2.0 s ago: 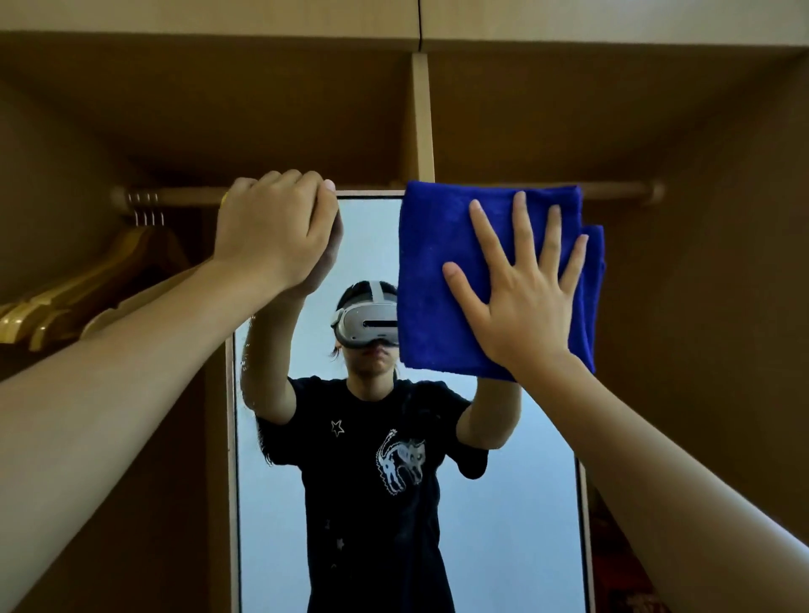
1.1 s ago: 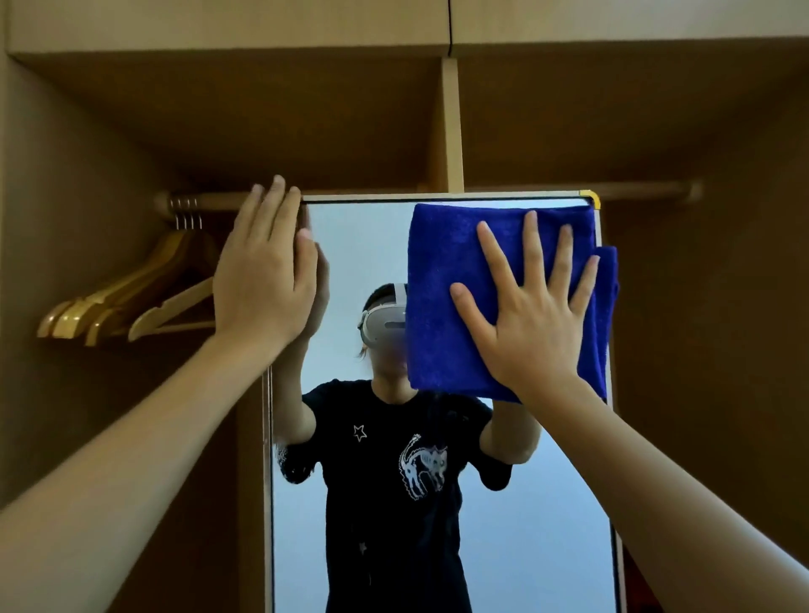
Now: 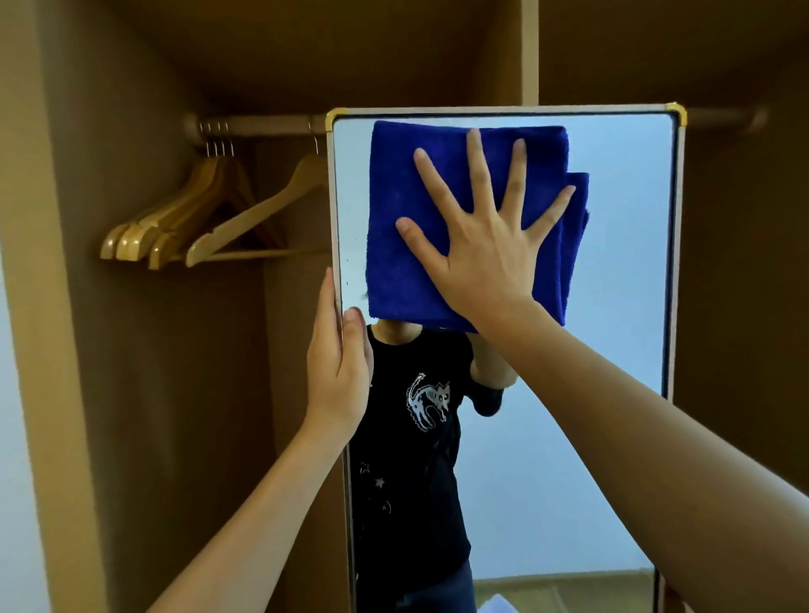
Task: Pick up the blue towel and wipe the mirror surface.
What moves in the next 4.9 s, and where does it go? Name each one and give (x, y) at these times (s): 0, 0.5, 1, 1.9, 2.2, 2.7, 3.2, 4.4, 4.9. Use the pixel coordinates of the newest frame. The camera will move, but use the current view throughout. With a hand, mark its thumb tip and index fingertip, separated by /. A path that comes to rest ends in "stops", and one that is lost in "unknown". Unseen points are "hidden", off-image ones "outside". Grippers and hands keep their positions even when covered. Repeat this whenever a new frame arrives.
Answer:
blue towel: (471, 225) (431, 200) (424, 291) (439, 335) (500, 328) (587, 343) (606, 360) (591, 489) (521, 389)
left hand: (352, 307)/(338, 266) (340, 302)/(343, 272) (341, 305)/(343, 275) (365, 321)/(345, 281) (366, 316)/(334, 283) (356, 382)/(328, 348) (370, 465)/(334, 431) (362, 482)/(334, 450) (361, 481)/(335, 449)
right hand: (404, 215)/(429, 148) (359, 191)/(383, 120) (361, 290)/(375, 223) (382, 331)/(400, 266) (436, 324)/(455, 260) (521, 334)/(544, 272) (535, 358)/(552, 294) (522, 485)/(537, 423) (457, 390)/(469, 326)

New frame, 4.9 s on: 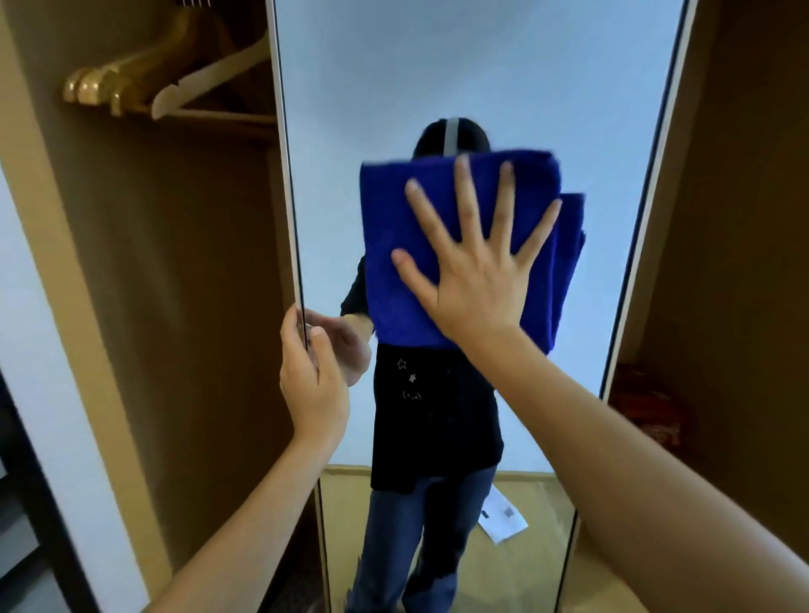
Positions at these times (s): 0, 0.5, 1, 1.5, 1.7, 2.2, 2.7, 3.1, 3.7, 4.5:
blue towel: (468, 250) (420, 224) (381, 324) (420, 347) (467, 345) (546, 341) (528, 414) (522, 407) (531, 404) (522, 448)
left hand: (312, 329)/(294, 303) (305, 323)/(299, 301) (295, 324)/(310, 309) (307, 333)/(305, 311) (310, 348)/(301, 325) (315, 405)/(302, 377) (318, 417)/(304, 390) (320, 417)/(301, 390) (320, 417)/(299, 392) (326, 448)/(307, 420)
right hand: (401, 247)/(420, 181) (353, 223)/(366, 156) (322, 327)/(334, 269) (368, 344)/(382, 292) (410, 340)/(426, 288) (483, 330)/(506, 277) (469, 404)/(486, 356) (465, 396)/(488, 349) (472, 392)/(497, 347) (465, 437)/(487, 392)

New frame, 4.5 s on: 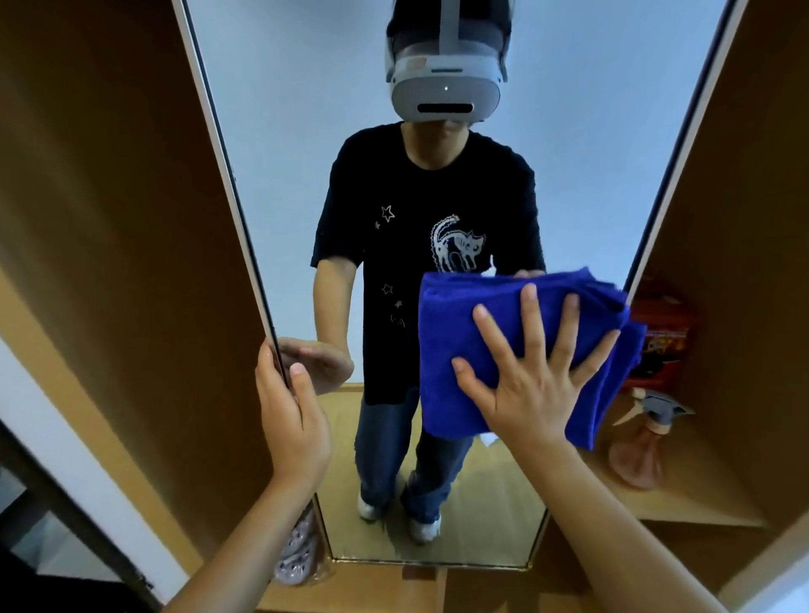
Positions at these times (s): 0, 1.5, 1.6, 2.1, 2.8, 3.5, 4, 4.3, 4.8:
blue towel: (525, 356) (376, 415) (376, 389) (379, 415) (515, 426) (501, 485) (454, 517) (437, 463) (416, 459)
left hand: (292, 367)/(269, 337) (259, 389)/(304, 371) (260, 386)/(304, 373) (267, 382)/(296, 360) (293, 403)/(294, 374) (309, 462)/(297, 423) (314, 479)/(297, 442) (312, 482)/(299, 441) (313, 486)/(304, 442)
right hand: (456, 347)/(484, 293) (311, 413)/(319, 367) (309, 390)/(318, 339) (313, 420)/(316, 376) (458, 410)/(486, 365) (452, 468)/(468, 431) (409, 500)/(420, 468) (386, 456)/(404, 421) (366, 460)/(376, 421)

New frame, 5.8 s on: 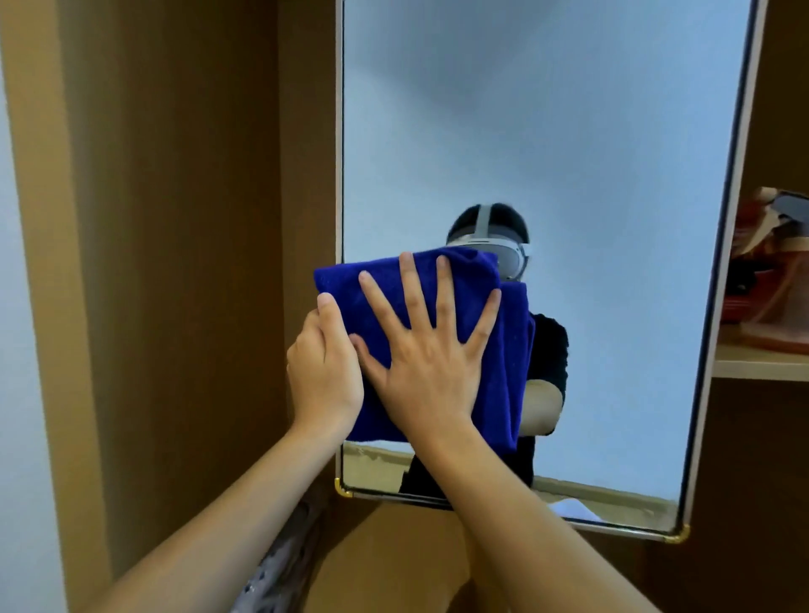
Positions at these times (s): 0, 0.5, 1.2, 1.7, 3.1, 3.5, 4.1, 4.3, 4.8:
blue towel: (427, 350) (427, 412) (492, 452) (567, 461) (450, 453) (590, 455) (541, 445) (543, 454) (552, 506)
left hand: (321, 297)/(360, 327) (344, 375)/(365, 380) (388, 415)/(336, 378) (387, 421)/(329, 392) (377, 419)/(328, 389) (379, 418)/(327, 393) (383, 418)/(330, 388) (468, 440)/(440, 406) (519, 455)/(507, 450)
right hand: (357, 333)/(375, 268) (365, 395)/(381, 336) (430, 435)/(447, 376) (503, 443)/(523, 381) (394, 446)/(411, 382) (521, 434)/(551, 369) (476, 426)/(506, 362) (492, 431)/(518, 369) (540, 469)/(551, 408)

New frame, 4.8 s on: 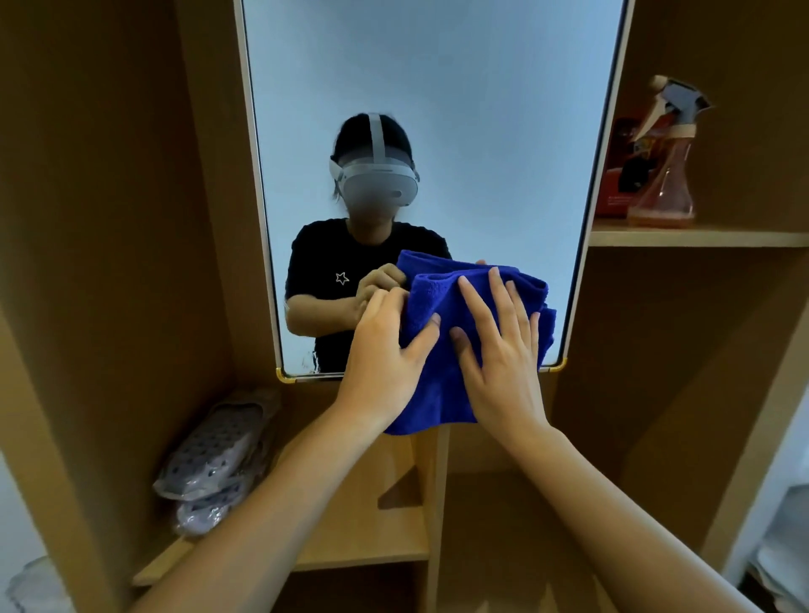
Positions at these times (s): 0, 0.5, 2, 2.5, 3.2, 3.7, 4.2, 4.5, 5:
blue towel: (465, 349) (376, 518) outside (360, 599) (400, 463) outside outside outside outside
left hand: (439, 310)/(430, 309) (376, 441)/(387, 426) unknown
right hand: (458, 325)/(467, 273) (409, 495)/(452, 433) (370, 556)/(401, 521) (406, 542)/(389, 536) (431, 428)/(434, 417) outside outside unknown

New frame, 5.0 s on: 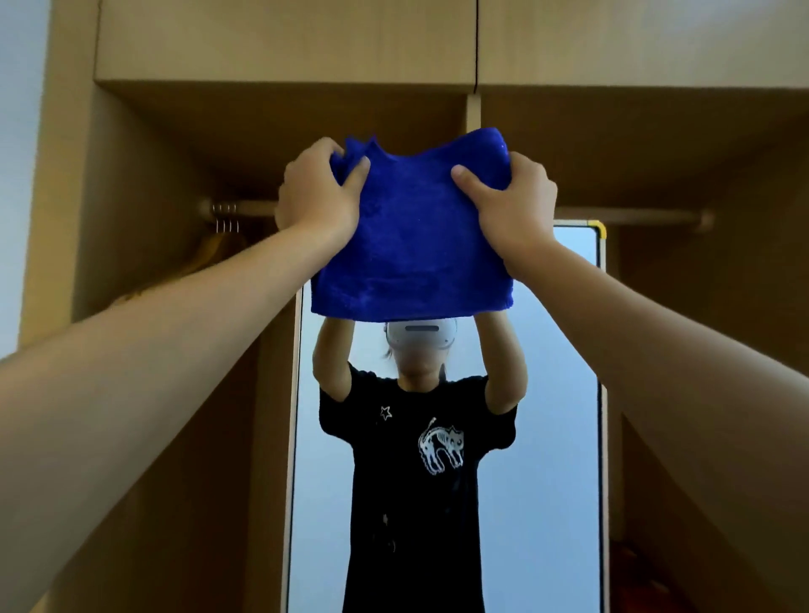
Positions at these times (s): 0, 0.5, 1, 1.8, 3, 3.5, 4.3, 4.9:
blue towel: (412, 231) (405, 251) (408, 263) (469, 268) (458, 271) (410, 271) (397, 289) (511, 324)
left hand: (362, 149)/(348, 159) (353, 193)/(342, 169) (403, 208)/(385, 206) (463, 221)/(454, 203) (456, 215)/(442, 197) (409, 213)/(397, 195) (396, 249)/(409, 218) (494, 304)/(512, 256)
right hand: (454, 160)/(475, 178) (424, 187)/(422, 179) (407, 213)/(419, 204) (486, 221)/(490, 206) (478, 218)/(482, 206) (431, 215)/(438, 210) (416, 257)/(436, 204) (528, 296)/(559, 255)

